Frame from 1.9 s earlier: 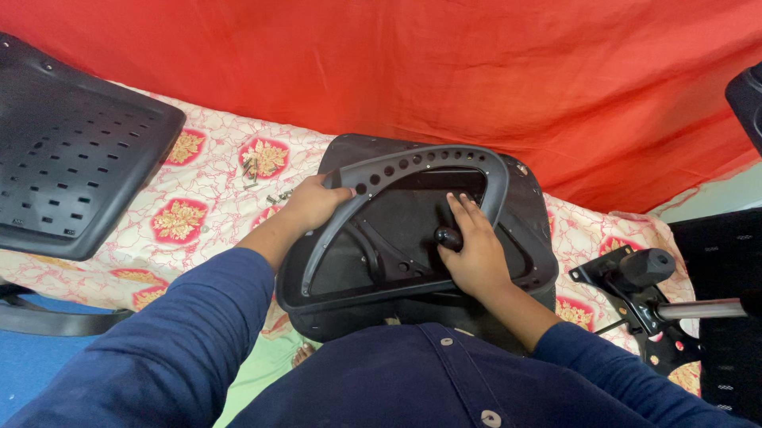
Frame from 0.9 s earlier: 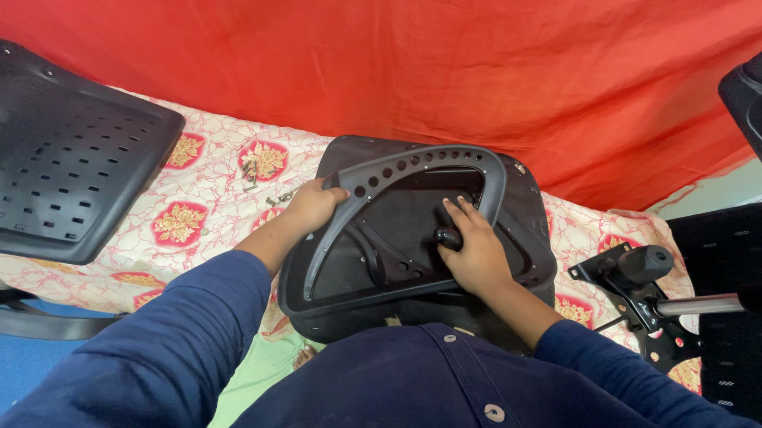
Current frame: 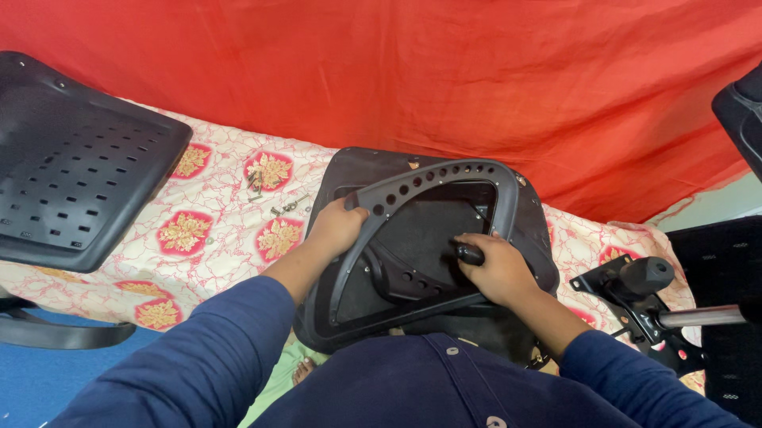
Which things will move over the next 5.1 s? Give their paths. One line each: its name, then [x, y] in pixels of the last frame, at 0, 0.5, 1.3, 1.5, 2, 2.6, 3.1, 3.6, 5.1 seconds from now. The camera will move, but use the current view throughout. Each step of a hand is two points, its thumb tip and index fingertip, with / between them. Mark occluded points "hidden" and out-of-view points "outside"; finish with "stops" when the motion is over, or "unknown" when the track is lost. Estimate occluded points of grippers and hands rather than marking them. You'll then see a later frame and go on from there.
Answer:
black plastic chair armrest frame with holes: [396, 197] [395, 197] [389, 199] [391, 199] [386, 204] [391, 203] [400, 206] [402, 207] [405, 212]
black-handled screwdriver: [467, 253] [467, 250] [454, 254] [453, 254] [437, 249] [455, 241] [465, 230] [472, 236] [440, 237]
left hand: [365, 210]/[354, 203] [368, 212]/[349, 191] [371, 203]/[347, 192] [369, 201]/[350, 195] [363, 210]/[352, 197] [367, 207]/[357, 196] [374, 213]/[368, 200] [377, 205]/[375, 201] [385, 229]/[378, 201]
right hand: [463, 262]/[457, 237] [462, 257]/[457, 243] [454, 269]/[456, 252] [456, 270]/[456, 247] [435, 261]/[439, 240] [446, 246]/[463, 227] [453, 228]/[469, 216] [464, 245]/[475, 241] [444, 241]/[447, 239]

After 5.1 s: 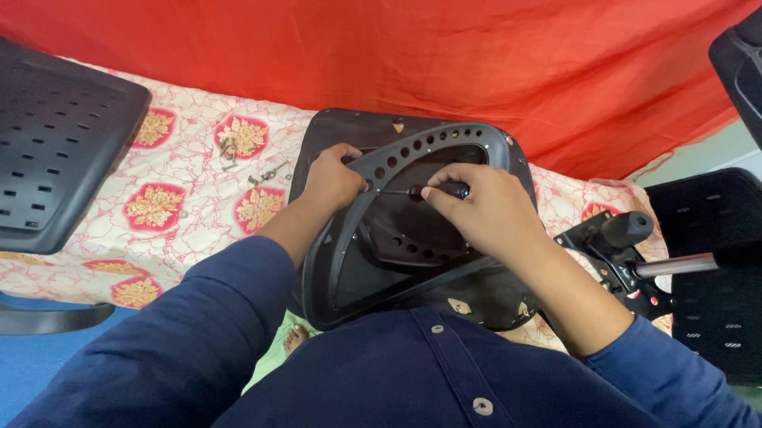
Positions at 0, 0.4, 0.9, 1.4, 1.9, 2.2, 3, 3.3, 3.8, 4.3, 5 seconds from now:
black plastic chair armrest frame with holes: [386, 169] [383, 169] [383, 170] [379, 176] [377, 177] [364, 176] [369, 174] [368, 173] [372, 188] [375, 177] [366, 170]
black-handled screwdriver: [424, 191] [418, 190] [413, 181] [397, 162] [395, 156] [379, 163] [386, 144] [381, 145] [391, 156] [405, 156] [389, 142]
left hand: [365, 188]/[356, 158] [364, 188]/[354, 158] [365, 189]/[356, 160] [365, 189]/[355, 160] [364, 187]/[353, 158] [363, 186]/[353, 158] [357, 187]/[348, 162] [360, 186]/[348, 162] [373, 171]/[358, 160] [361, 175]/[350, 161] [356, 186]/[343, 152]
right hand: [429, 195]/[432, 193] [423, 191]/[428, 191] [410, 181]/[422, 178] [386, 131]/[413, 130] [390, 153]/[408, 136] [374, 176]/[386, 151] [373, 147]/[396, 126] [357, 154]/[371, 128] [373, 166]/[378, 164] [431, 104]/[414, 126] [411, 95]/[384, 114]

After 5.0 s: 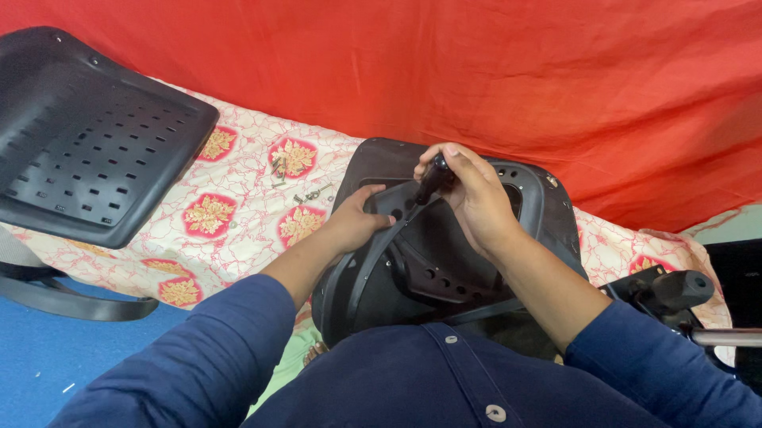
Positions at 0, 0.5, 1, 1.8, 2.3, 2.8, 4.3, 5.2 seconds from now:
black plastic chair armrest frame with holes: [404, 208] [409, 207] [419, 213] stops
black-handled screwdriver: [429, 187] [439, 193] [449, 184] [429, 187] [439, 186] stops
left hand: [393, 222]/[385, 189] [393, 221]/[388, 192] [408, 221]/[404, 192] [404, 224]/[402, 192] [397, 223]/[398, 191] stops
right hand: [454, 147]/[427, 161] [470, 156]/[442, 168] [475, 139]/[451, 157] [441, 138]/[418, 169] [451, 141]/[444, 156] [466, 132]/[444, 158] [454, 132]/[441, 155] [460, 129]/[453, 149]

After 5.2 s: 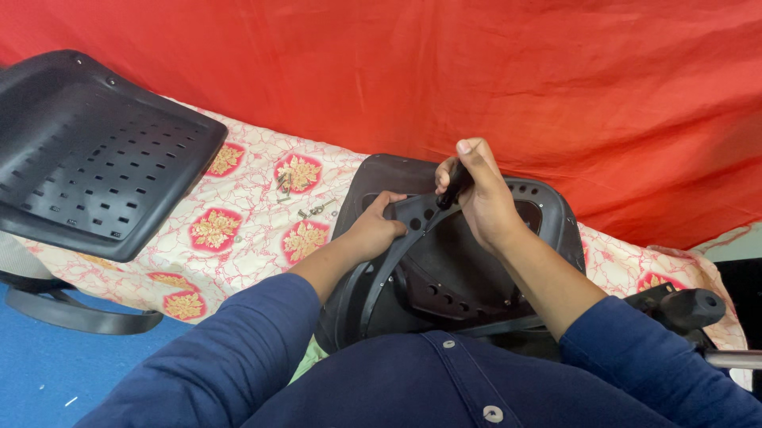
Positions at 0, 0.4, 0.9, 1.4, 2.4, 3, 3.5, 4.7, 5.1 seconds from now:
black plastic chair armrest frame with holes: [424, 218] [425, 217] [427, 216] [423, 218] [435, 221] [460, 226] [433, 215] [426, 214] [434, 213]
black-handled screwdriver: [450, 191] [454, 191] [455, 191] [458, 194] [474, 197] [497, 198] [477, 192] [465, 194] [477, 196]
left hand: [404, 230]/[405, 200] [405, 229]/[407, 199] [408, 227]/[409, 197] [403, 228]/[405, 200] [417, 232]/[417, 202] [443, 236]/[441, 205] [413, 228]/[414, 195] [407, 227]/[408, 195] [413, 231]/[415, 193]
right hand: [467, 140]/[460, 158] [476, 140]/[461, 158] [472, 148]/[450, 168] [487, 150]/[466, 167] [501, 152]/[490, 166] [520, 158]/[509, 166] [508, 144]/[489, 160] [498, 145]/[473, 172] [509, 152]/[493, 168]

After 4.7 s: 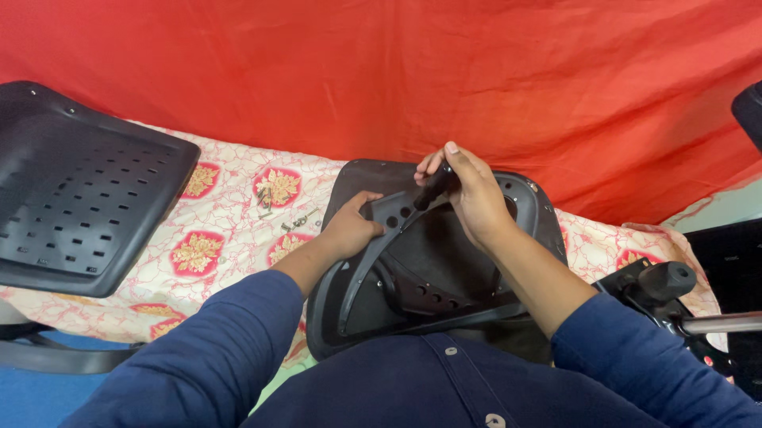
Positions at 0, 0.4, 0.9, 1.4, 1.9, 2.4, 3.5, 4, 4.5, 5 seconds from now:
black-handled screwdriver: [429, 194] [441, 195] [437, 196] [431, 193] [423, 196] [427, 202] [445, 225] [442, 222] [441, 221] [444, 210]
right hand: [454, 143]/[434, 171] [465, 150]/[453, 166] [466, 152]/[441, 168] [456, 147]/[429, 170] [439, 154]/[425, 174] [440, 171]/[430, 172] [471, 209]/[464, 211] [468, 205]/[461, 208] [467, 203]/[461, 205] [453, 184]/[457, 196]

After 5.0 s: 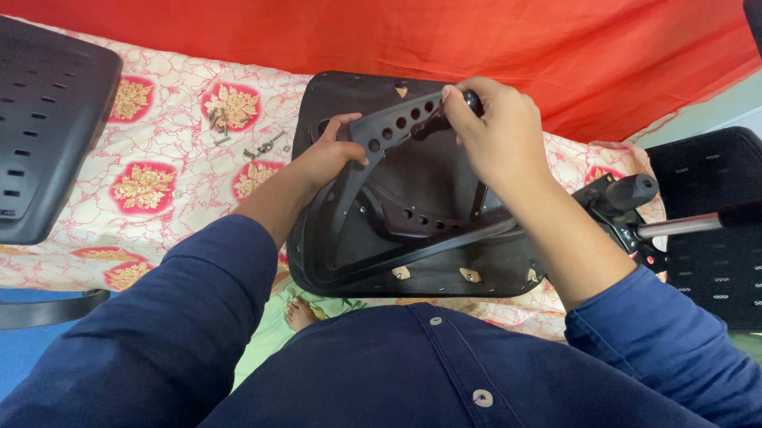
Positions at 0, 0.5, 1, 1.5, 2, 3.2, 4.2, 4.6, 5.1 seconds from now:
black plastic chair armrest frame with holes: [385, 138] [387, 137] [388, 138] [387, 139] [385, 139] [383, 137] [382, 137] [381, 138] [395, 118]
black-handled screwdriver: [432, 125] [426, 122] [428, 117] [425, 125] [428, 129] [416, 114] [448, 132] [442, 133] [458, 147]
left hand: [363, 159]/[360, 119] [364, 162]/[362, 120] [364, 162]/[361, 120] [366, 161]/[364, 119] [363, 162]/[362, 118] [362, 159]/[362, 115] [352, 143]/[355, 116] [354, 153]/[355, 121] [383, 136]/[373, 89]
right hand: [445, 90]/[449, 106] [422, 115]/[438, 94] [413, 122]/[423, 113] [427, 135]/[443, 99] [439, 150]/[451, 102] [420, 122]/[412, 94] [492, 98]/[485, 125] [474, 86]/[458, 114] [484, 135]/[497, 153]

